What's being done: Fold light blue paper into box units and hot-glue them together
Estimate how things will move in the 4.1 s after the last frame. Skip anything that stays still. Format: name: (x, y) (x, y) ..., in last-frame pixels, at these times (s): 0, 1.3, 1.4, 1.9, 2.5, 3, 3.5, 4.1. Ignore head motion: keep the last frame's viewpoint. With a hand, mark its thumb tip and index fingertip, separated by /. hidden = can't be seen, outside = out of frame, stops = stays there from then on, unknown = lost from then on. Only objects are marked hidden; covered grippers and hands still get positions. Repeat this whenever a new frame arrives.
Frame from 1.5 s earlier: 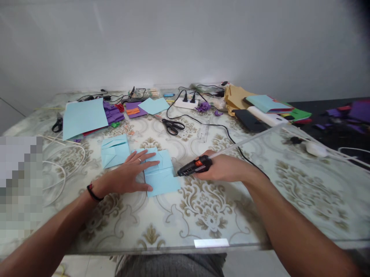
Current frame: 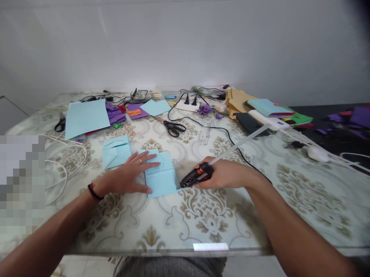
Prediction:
black hot glue gun: (199, 174) (170, 185) (170, 185) (172, 190) (176, 195) (181, 191) (183, 187) (186, 188)
right hand: (196, 186)/(199, 185) (159, 190)/(172, 190) (160, 191)/(172, 190) (162, 198)/(177, 196) (168, 198)/(178, 200) (179, 194)/(184, 198) (174, 194)/(176, 195) (178, 193)/(186, 196)

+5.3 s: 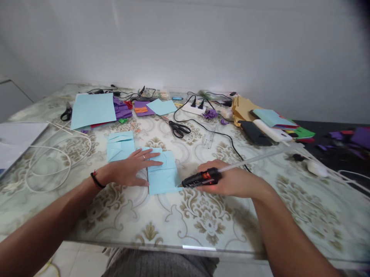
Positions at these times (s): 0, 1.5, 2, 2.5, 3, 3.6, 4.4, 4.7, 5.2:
black hot glue gun: (203, 178) (181, 185) (193, 178) (181, 178) (186, 174) (202, 172) (208, 149) stops
folded light blue paper box unit: (150, 152) (150, 152) (150, 152) (150, 152) (150, 152) (145, 154) (149, 144) (158, 151) (167, 165)
left hand: (149, 186)/(162, 165) (149, 186)/(162, 166) (149, 186)/(162, 166) (149, 186)/(163, 166) (148, 185)/(163, 166) (146, 169)/(154, 146) (148, 153)/(150, 137) (152, 163)/(158, 140) (158, 180)/(170, 152)
right hand: (198, 188)/(203, 186) (179, 190)/(182, 193) (190, 183)/(200, 185) (183, 180)/(192, 184) (181, 178)/(194, 182) (192, 179)/(199, 179) (205, 147)/(204, 139) (186, 163)/(181, 159) (174, 182)/(175, 156)

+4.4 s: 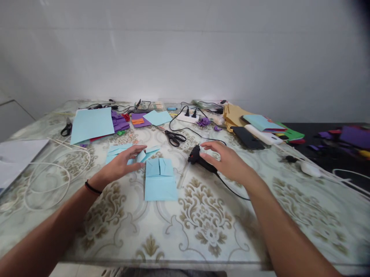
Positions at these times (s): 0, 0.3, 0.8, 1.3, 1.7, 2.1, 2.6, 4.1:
folded light blue paper box unit: (147, 155) (156, 162) (164, 175) (162, 184) (162, 184) (164, 179) stops
left hand: (146, 164)/(148, 148) (150, 174)/(154, 151) (156, 191)/(166, 162) (150, 196)/(162, 176) (152, 196)/(163, 175) (157, 187)/(162, 170) (159, 189)/(163, 172) (161, 191)/(161, 172)
right hand: (200, 155)/(199, 148) (183, 172)/(178, 168) (172, 192)/(171, 165) (173, 198)/(168, 178) (174, 198)/(169, 180) (172, 188)/(168, 172) (179, 181)/(175, 186) (183, 176)/(182, 181)

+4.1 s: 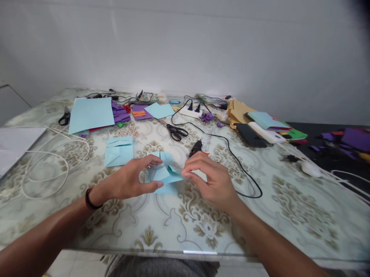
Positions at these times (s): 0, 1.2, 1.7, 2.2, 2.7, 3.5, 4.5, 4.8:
folded light blue paper box unit: (165, 175) (165, 173) (168, 173) (165, 184) (164, 188) (162, 183) stops
left hand: (161, 184)/(162, 165) (157, 183)/(162, 157) (158, 186)/(165, 158) (147, 192)/(157, 178) (138, 193)/(155, 186) (151, 188)/(157, 180) stops
right hand: (186, 170)/(185, 175) (173, 188)/(178, 168) (176, 192)/(180, 168) (182, 199)/(175, 182) (180, 195)/(172, 187) (176, 192)/(170, 182) stops

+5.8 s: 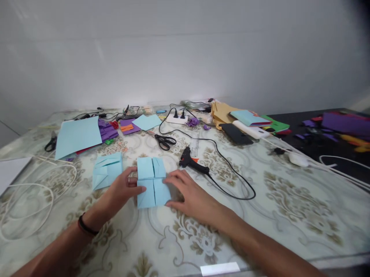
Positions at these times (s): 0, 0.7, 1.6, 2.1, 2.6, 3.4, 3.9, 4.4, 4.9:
folded light blue paper box unit: (154, 192) (163, 183) (158, 188) (156, 188) (161, 176) (160, 203) (160, 203) (162, 210) (160, 218)
light blue paper base with attached folded unit: (152, 175) (149, 165) (150, 170) (150, 169) (140, 162) (142, 208) (142, 209) (142, 222) (140, 227)
left hand: (149, 186)/(144, 172) (152, 182)/(148, 172) (148, 187)/(146, 183) (147, 185)/(145, 180) unknown
right hand: (169, 202)/(164, 184) (167, 177)/(171, 165) (165, 176)/(174, 186) (164, 177)/(172, 186) (173, 176)/(177, 179) (163, 188)/(178, 199) (161, 189)/(177, 199) (157, 195)/(176, 200) (155, 203)/(163, 210)

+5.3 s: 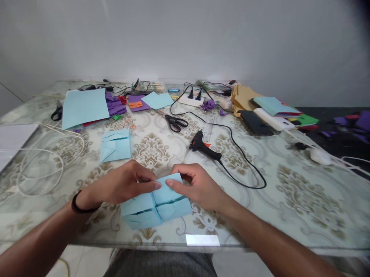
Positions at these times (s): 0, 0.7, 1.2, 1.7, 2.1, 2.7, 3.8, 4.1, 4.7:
folded light blue paper box unit: (172, 198) (170, 195) (173, 175) (166, 185) (168, 187) (167, 160) (171, 156) (177, 185) (176, 203)
light blue paper base with attached folded unit: (149, 205) (147, 205) (165, 184) (167, 164) (169, 166) (160, 184) (162, 181) (156, 203) (152, 211)
left hand: (161, 184)/(145, 196) (163, 185)/(146, 193) (158, 172)/(156, 175) (145, 171)/(163, 166) (151, 179)/(169, 171) (158, 164)/(150, 173) (162, 167)/(161, 173) (163, 186)/(151, 196) (164, 190)/(149, 196)
right hand: (165, 183)/(173, 188) (164, 179)/(178, 186) (179, 172)/(183, 173) (196, 176)/(188, 177) (198, 176)/(189, 180) (176, 162)/(181, 165) (170, 173)/(171, 175) (173, 179)/(173, 173) (163, 185)/(170, 189)

